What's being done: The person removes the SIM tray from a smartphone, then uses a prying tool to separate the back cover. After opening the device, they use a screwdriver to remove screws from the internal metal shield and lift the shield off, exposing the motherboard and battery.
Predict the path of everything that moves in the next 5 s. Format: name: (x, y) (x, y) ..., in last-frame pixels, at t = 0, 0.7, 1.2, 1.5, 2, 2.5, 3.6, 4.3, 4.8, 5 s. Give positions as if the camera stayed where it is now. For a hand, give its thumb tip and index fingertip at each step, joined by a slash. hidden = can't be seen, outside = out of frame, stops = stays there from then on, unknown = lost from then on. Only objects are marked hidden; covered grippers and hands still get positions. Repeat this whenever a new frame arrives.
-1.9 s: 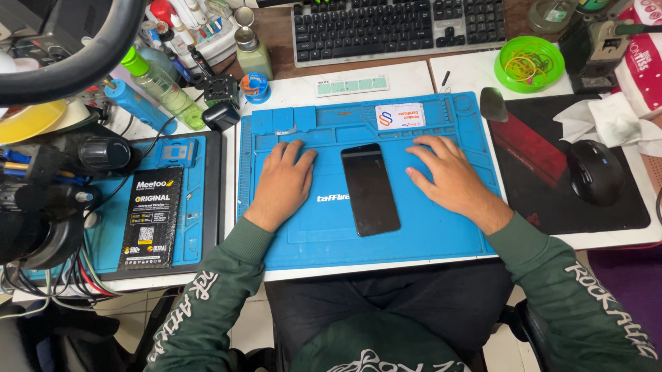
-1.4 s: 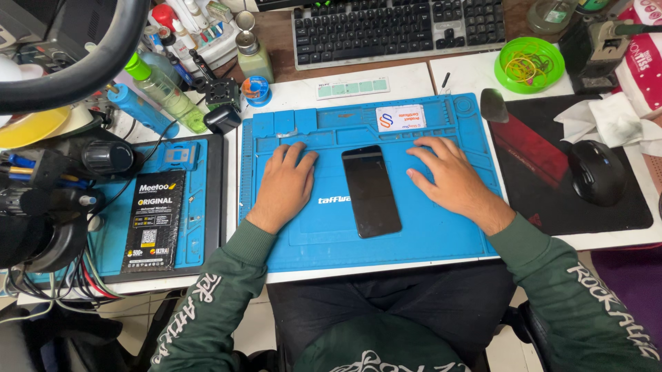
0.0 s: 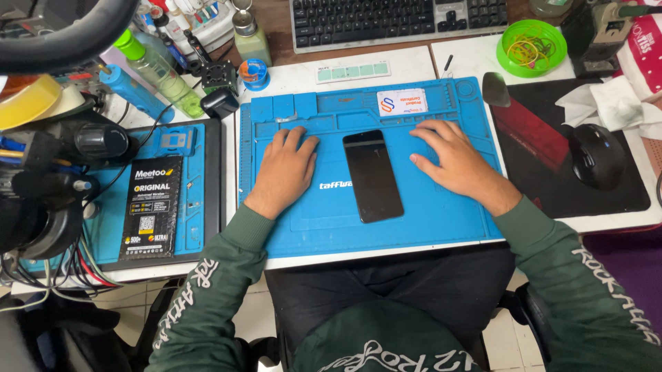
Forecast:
smartphone with blue back: (372, 176) (372, 176) (372, 176) (372, 176) (372, 176) (371, 168) (366, 146) (374, 142) (370, 158) (369, 157)
metal SIM ejector pin: (449, 74) (449, 74) (449, 74) (449, 74) (449, 74) (449, 74) (442, 86) (399, 113) (383, 132) (384, 135)
left hand: (313, 158)/(315, 139) (323, 144)/(323, 133) (328, 163)/(329, 150) (328, 156)/(329, 143) (341, 156)/(342, 141) (352, 152)/(348, 141) (373, 157)/(378, 139) (368, 183)/(393, 139) (373, 189)/(391, 144) (372, 188)/(391, 144)
right hand: (411, 159)/(409, 133) (536, 126)/(547, 89) (579, 94)/(588, 57) (551, 112)/(551, 82) (452, 136)/(442, 112) (385, 168)/(386, 150) (445, 88)/(447, 88) (418, 113)/(415, 112) (393, 138)/(394, 136) (393, 139)/(394, 136)

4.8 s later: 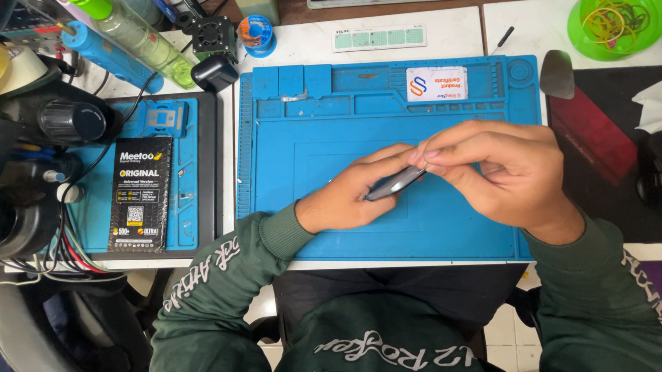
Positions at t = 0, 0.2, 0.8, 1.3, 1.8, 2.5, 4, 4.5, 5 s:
smartphone with blue back: (396, 182) (395, 181) (392, 180) (385, 162) (381, 158) (392, 126) (419, 131) (427, 129) (454, 127)
SIM card tray: hidden hidden hidden hidden hidden hidden (369, 142) (365, 131) (367, 107)
metal SIM ejector pin: (424, 165) (424, 166) (415, 163) (467, 95) (498, 54) stops
left hand: (392, 198)/(424, 149) (391, 196)/(424, 150) (395, 194)/(426, 147) (392, 174)/(418, 149) (387, 165)/(414, 140) (371, 134)/(372, 100) (370, 138)/(372, 135) (361, 126)/(365, 125) (356, 104)/(356, 103)
right hand: (433, 158)/(435, 156) (433, 158)/(435, 154) (425, 163)/(422, 157) (524, 40)/(529, 34) (506, 55)/(508, 53) (405, 178)/(413, 92) (451, 168)/(430, 98) (459, 161)/(439, 95) (461, 171)/(465, 96)

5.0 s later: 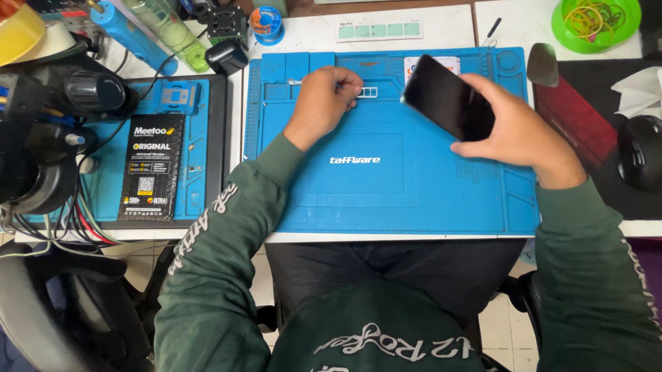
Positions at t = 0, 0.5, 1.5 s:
smartphone with blue back: (449, 100) (460, 138) (408, 147)
left hand: (357, 89)/(358, 89) (362, 82)/(363, 79) (386, 155)/(391, 113)
right hand: (455, 148)/(458, 77) (470, 166)/(437, 140) (417, 168)/(438, 114)

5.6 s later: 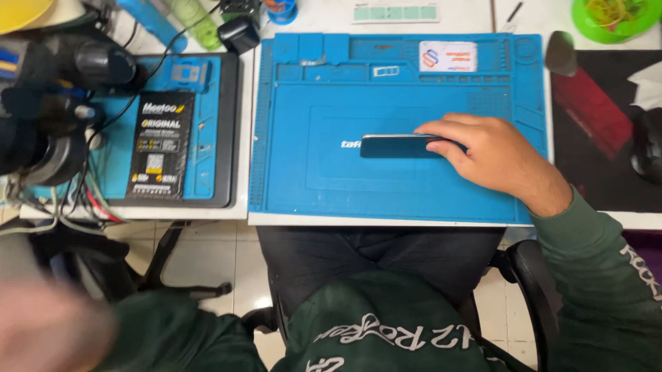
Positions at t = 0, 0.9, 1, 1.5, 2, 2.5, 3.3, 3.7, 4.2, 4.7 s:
smartphone with blue back: (412, 146) (412, 145) (412, 146) (414, 142) (409, 143) (406, 146) (406, 147) (406, 146) (405, 144) (441, 111)
left hand: (87, 240)/(99, 204) (386, 150)/(410, 138) (382, 149)/(410, 134) (405, 143)/(397, 135) (392, 132)/(389, 131) (395, 135)/(389, 133) (395, 138)/(389, 133) (394, 139)/(393, 129) (391, 140)/(392, 134) (410, 146)/(419, 113)
right hand: (432, 147)/(422, 130) (419, 139)/(422, 133) (420, 138)/(423, 132) (422, 130)/(423, 128) (419, 128)/(419, 123) (411, 133)/(414, 132) (410, 137)/(414, 136) (413, 139)/(411, 133) (412, 145)/(412, 131) (455, 108)/(440, 96)

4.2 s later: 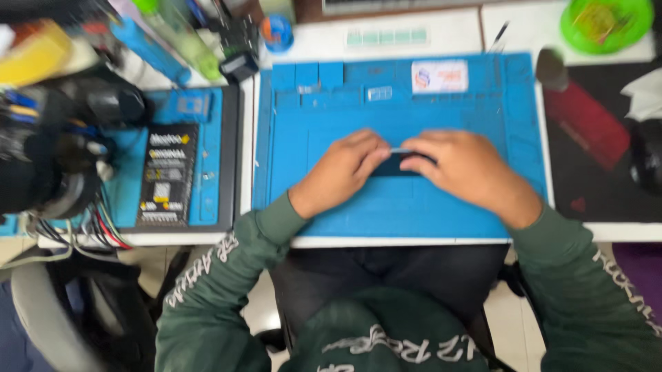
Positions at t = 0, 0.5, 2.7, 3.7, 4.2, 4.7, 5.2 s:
smartphone with blue back: (398, 160) (431, 130) (401, 143) (422, 162) (422, 161) (418, 160) (398, 168)
left hand: (385, 157)/(385, 150) (401, 165)/(408, 133) (367, 149)/(375, 136) (439, 176)/(409, 146) (436, 174)/(411, 148) (439, 176)/(415, 149) (410, 186)/(413, 157)
right hand: (405, 162)/(405, 147) (445, 126)/(431, 114) (566, 56)/(568, 34) (456, 146)/(459, 136) (455, 148)/(457, 142) (447, 149)/(454, 157) (457, 158)/(462, 153)

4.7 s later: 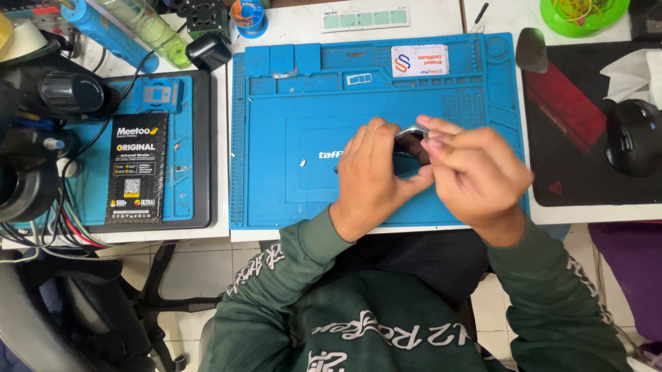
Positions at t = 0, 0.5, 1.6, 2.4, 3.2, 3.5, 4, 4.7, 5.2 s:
smartphone with blue back: (403, 147) (383, 156) (383, 152) (378, 147) (368, 152) (363, 153) (362, 152) (360, 149) (372, 155)
small thin prying tool: (425, 135) (435, 139) (426, 131) (418, 131) (430, 136) (419, 140) (416, 138) (407, 132) (414, 143)
left hand: (426, 163)/(399, 135) (396, 175)/(397, 144) (394, 172)/(390, 136) (400, 162)/(386, 129) (389, 168)/(400, 139) (384, 156)/(395, 138) (381, 161)/(394, 138) (378, 171)/(392, 138) (371, 169)/(379, 138)
right hand: (432, 133)/(439, 142) (444, 143)/(448, 138) (431, 137)/(439, 131) (418, 134)/(429, 137) (438, 139)/(444, 134) (428, 139)/(436, 137) (424, 140)/(434, 143) (415, 135)/(421, 139) (425, 144)/(429, 145)

